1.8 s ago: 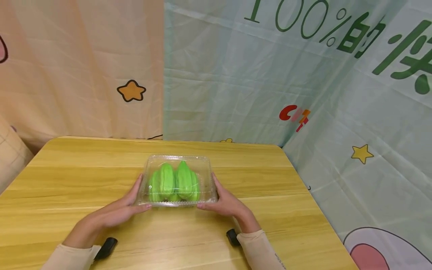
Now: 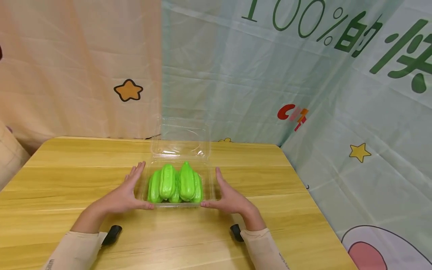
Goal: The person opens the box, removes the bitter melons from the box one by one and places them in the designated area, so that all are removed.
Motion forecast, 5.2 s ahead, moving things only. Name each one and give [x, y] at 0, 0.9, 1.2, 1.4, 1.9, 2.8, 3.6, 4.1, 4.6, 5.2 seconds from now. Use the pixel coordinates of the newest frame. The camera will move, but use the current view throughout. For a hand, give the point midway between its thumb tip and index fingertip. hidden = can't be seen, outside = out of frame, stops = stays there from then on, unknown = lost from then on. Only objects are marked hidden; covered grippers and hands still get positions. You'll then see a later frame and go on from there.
right hand: [208, 184] [211, 173] [207, 171] [205, 172] [197, 177] [192, 180] [188, 183] [185, 186] stops

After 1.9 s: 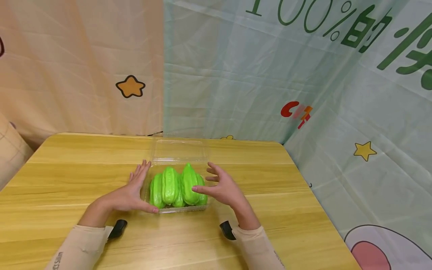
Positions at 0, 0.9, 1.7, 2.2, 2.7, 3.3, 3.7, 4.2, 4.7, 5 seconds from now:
green bitter melon: [190, 185] [190, 185] [190, 185] [188, 186] [189, 186] [192, 182] [195, 180] [197, 179] [200, 176] [201, 175]
right hand: [199, 175] [194, 178] [190, 180] [186, 184] [187, 184] [187, 182] [188, 180] [191, 179] [195, 176] [197, 175]

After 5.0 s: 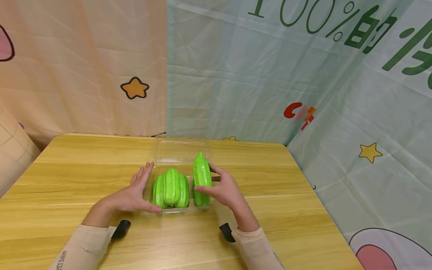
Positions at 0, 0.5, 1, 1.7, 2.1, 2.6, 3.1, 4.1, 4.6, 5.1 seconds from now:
green bitter melon: [202, 173] [206, 170] [215, 166] [229, 165] [235, 166] [241, 169] [244, 171] [245, 172] [241, 171] [241, 171]
right hand: [199, 175] [203, 173] [213, 169] [227, 167] [235, 169] [242, 171] [245, 173] [247, 173] [250, 170] [250, 166]

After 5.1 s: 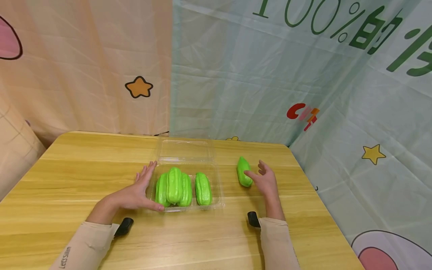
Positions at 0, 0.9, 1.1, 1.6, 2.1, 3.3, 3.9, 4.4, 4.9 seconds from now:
right hand: [252, 166] [239, 162] [235, 162] [226, 166] [220, 168] [207, 176] [201, 181] [197, 184] [194, 189]

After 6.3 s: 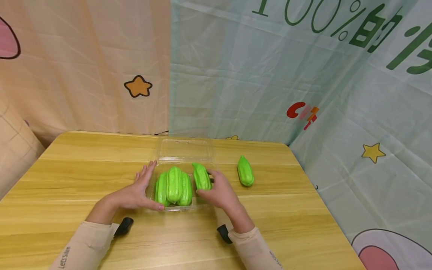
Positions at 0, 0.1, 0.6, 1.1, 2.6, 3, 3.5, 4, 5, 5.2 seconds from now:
green bitter melon: [202, 178] [202, 177] [211, 170] [223, 163] [259, 161] [263, 165] [262, 170] stops
right hand: [200, 181] [201, 180] [209, 173] [222, 166] [260, 164] [265, 168] [265, 172] [263, 174] [264, 172] [267, 170]

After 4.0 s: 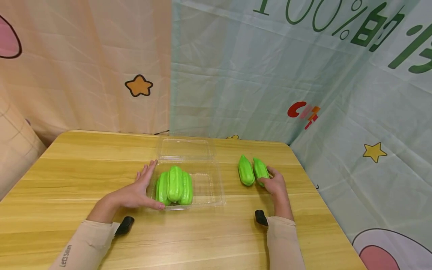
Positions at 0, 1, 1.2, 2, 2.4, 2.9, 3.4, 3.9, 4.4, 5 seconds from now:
right hand: [263, 174] [264, 171] [268, 169] [265, 161] [260, 159] [249, 158] [238, 159] [230, 161] [222, 164] [216, 166]

